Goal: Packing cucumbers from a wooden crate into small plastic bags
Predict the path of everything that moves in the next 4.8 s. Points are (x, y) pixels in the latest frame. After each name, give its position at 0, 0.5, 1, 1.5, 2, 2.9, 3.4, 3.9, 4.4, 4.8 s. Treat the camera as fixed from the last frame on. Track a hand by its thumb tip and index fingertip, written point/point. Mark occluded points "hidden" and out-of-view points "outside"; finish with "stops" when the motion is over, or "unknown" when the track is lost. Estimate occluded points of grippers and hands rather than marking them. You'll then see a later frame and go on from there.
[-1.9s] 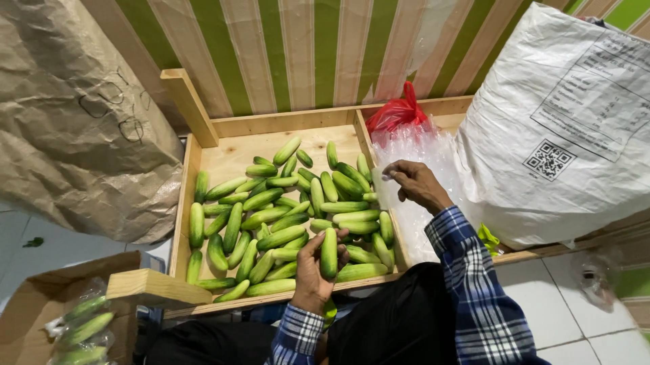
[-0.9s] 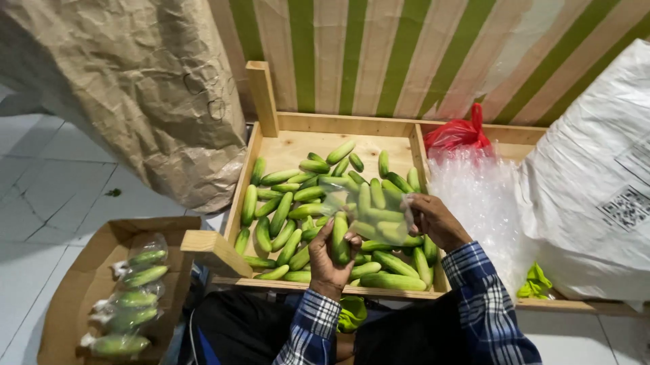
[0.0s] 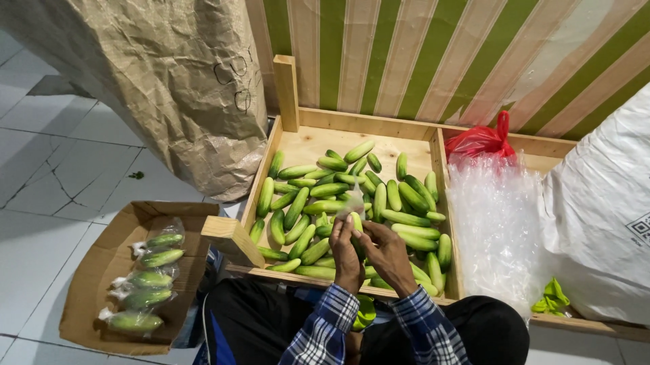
light green cucumber: (356, 225) (365, 225) (381, 232) (389, 218) (381, 219) (390, 223) (386, 215) (385, 218) (372, 219) (368, 229)
small clear plastic bag: (352, 206) (368, 200) (355, 200) (362, 204) (366, 203) (370, 203) (351, 205) (347, 203) (369, 216) (370, 222)
left hand: (352, 212)/(354, 202) (356, 206)/(362, 204) (360, 212)/(356, 209) (373, 228)/(362, 217) (356, 227)/(358, 223) (360, 212)/(363, 207) (375, 214)/(377, 209) (376, 210)/(380, 207) (366, 201)/(370, 197) (366, 199)/(371, 195)
right hand: (353, 231)/(359, 221) (361, 230)/(361, 220) (382, 212)/(373, 219) (376, 223)/(385, 213) (371, 230)/(378, 215) (387, 239)/(393, 213) (380, 228)/(389, 209) (375, 230)/(389, 207) (386, 228)/(383, 204) (383, 219)/(385, 221)

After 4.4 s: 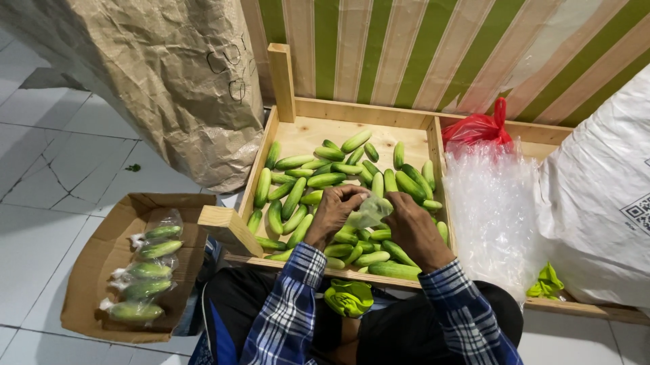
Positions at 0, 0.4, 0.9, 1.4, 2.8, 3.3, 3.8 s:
light green cucumber: (372, 213) (368, 223) (367, 209) (380, 231) (358, 272) (359, 281) (356, 282)
small clear plastic bag: (369, 210) (370, 216) (366, 202) (378, 214) (366, 254) (364, 260) (362, 263)
left hand: (366, 196)/(370, 191) (366, 194)/(371, 189) (374, 231)/(362, 176) (386, 212)/(388, 202) (390, 236)/(391, 231) (391, 237)/(395, 255) (387, 240)/(390, 251)
right hand: (386, 222)/(383, 199) (383, 213)/(385, 215) (383, 195)/(377, 189) (390, 199)/(381, 184) (377, 195)/(364, 208) (383, 210)/(379, 207) (396, 236)/(388, 203)

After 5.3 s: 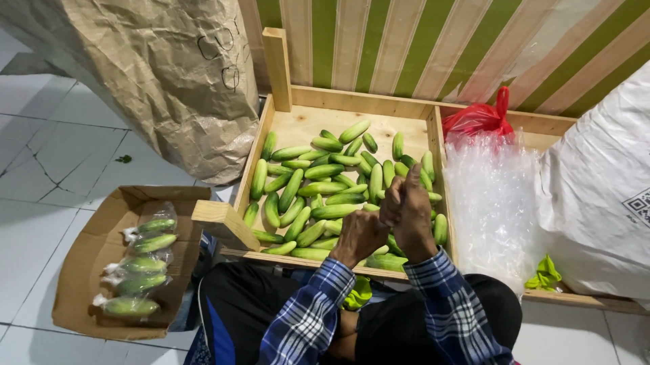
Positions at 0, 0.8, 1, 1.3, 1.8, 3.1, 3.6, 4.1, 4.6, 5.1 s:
small clear plastic bag: hidden (372, 236) (370, 231) (367, 238) (362, 232) (364, 232) (364, 236) (354, 242) (351, 246) (358, 244)
left hand: (389, 225)/(374, 231) (372, 220)/(365, 225) (376, 216)/(367, 220) (352, 230)/(367, 209) (359, 245)/(365, 256) (359, 247)/(377, 243) (355, 250)/(349, 253) (351, 251)/(347, 246) (345, 245)/(350, 237) (353, 243)/(356, 239)
right hand: (422, 165)/(397, 201) (379, 234)/(375, 202) (379, 243)/(379, 232) (374, 254)/(373, 248) (355, 273)/(357, 261) (347, 263)/(341, 257) (349, 269)/(346, 265) (361, 252)/(360, 247) (353, 245)/(351, 243) (362, 235)/(362, 230)

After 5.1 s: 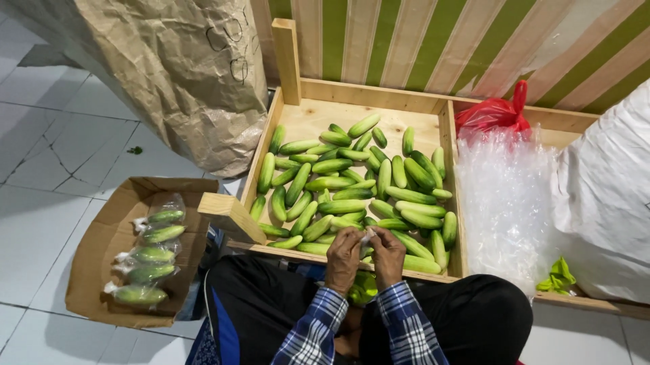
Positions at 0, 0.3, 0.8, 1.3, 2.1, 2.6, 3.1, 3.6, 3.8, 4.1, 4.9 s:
light green cucumber: hidden hidden hidden (369, 227) hidden hidden hidden hidden hidden (372, 247) hidden
small clear plastic bag: (367, 240) (366, 239) (364, 239) (367, 235) (364, 241) (361, 242) (368, 239) (370, 240) (371, 242) (374, 239) (377, 229)
left hand: (362, 239)/(365, 234) (363, 236)/(363, 230) (360, 231)/(362, 227) (363, 238)/(359, 233) (364, 232)/(360, 230) (363, 240)/(367, 230) (363, 236)/(363, 230) (367, 235)/(367, 230) (367, 235)/(362, 230) (371, 230)/(369, 223) (373, 227)/(374, 222)
right hand: (371, 231)/(371, 226) (370, 230)/(371, 227) (369, 230)/(366, 223) (369, 233)/(374, 230) (365, 234)/(363, 228) (361, 242)/(364, 229) (372, 236)/(371, 231) (372, 239)/(371, 235) (374, 243)/(371, 237) (377, 239)/(371, 234) (377, 228)/(375, 219)

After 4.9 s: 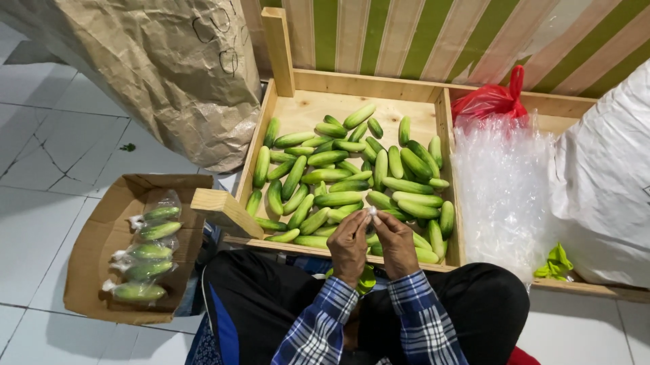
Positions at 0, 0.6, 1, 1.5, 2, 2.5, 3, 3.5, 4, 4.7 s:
light green cucumber: hidden hidden hidden (366, 225) (358, 217) (340, 190) (233, 193) (115, 227) (131, 231) (157, 214)
small clear plastic bag: (372, 219) (364, 217) (363, 218) (364, 221) (356, 214) (334, 189) (226, 193) (109, 229) (127, 231) (153, 215)
left hand: (368, 217)/(369, 212) (354, 208)/(355, 210) (353, 210)/(352, 210) (359, 217)/(356, 208) (348, 198)/(343, 194) (305, 181)/(298, 174) (164, 192)/(164, 182) (49, 230)/(47, 223) (81, 230)/(75, 227) (119, 210)/(112, 208)
right hand: (372, 218)/(370, 209) (363, 225)/(375, 210) (364, 223)/(374, 212) (355, 231)/(369, 209) (367, 210)/(364, 201) (358, 192)/(356, 176) (257, 189)/(254, 168) (138, 229)/(137, 202) (148, 230)/(169, 214) (171, 225)/(179, 210)

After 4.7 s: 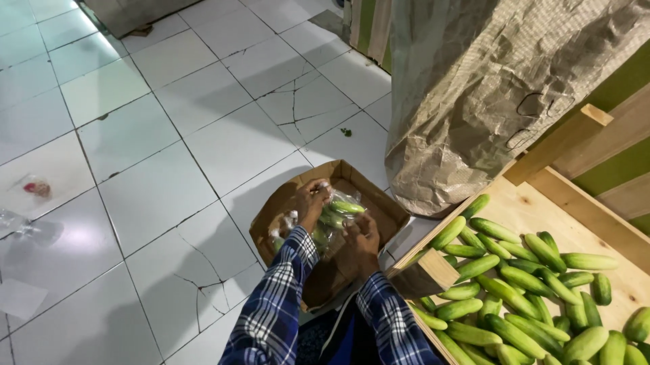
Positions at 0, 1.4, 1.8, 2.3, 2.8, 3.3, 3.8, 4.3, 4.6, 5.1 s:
light green cucumber: (347, 207) (362, 198) stops
small clear plastic bag: (344, 206) (360, 195) stops
left hand: (330, 186)/(324, 179) (345, 208)/(342, 194) (354, 211)/(352, 195) (345, 204)/(342, 187) (361, 252)/(359, 233) (485, 339)/(493, 327) outside outside outside outside
right hand: (347, 222)/(361, 214) (347, 220)/(346, 216) (352, 228)/(361, 201) (351, 221)/(362, 207) (383, 278)/(397, 250) (533, 352)/(551, 326) outside outside outside outside

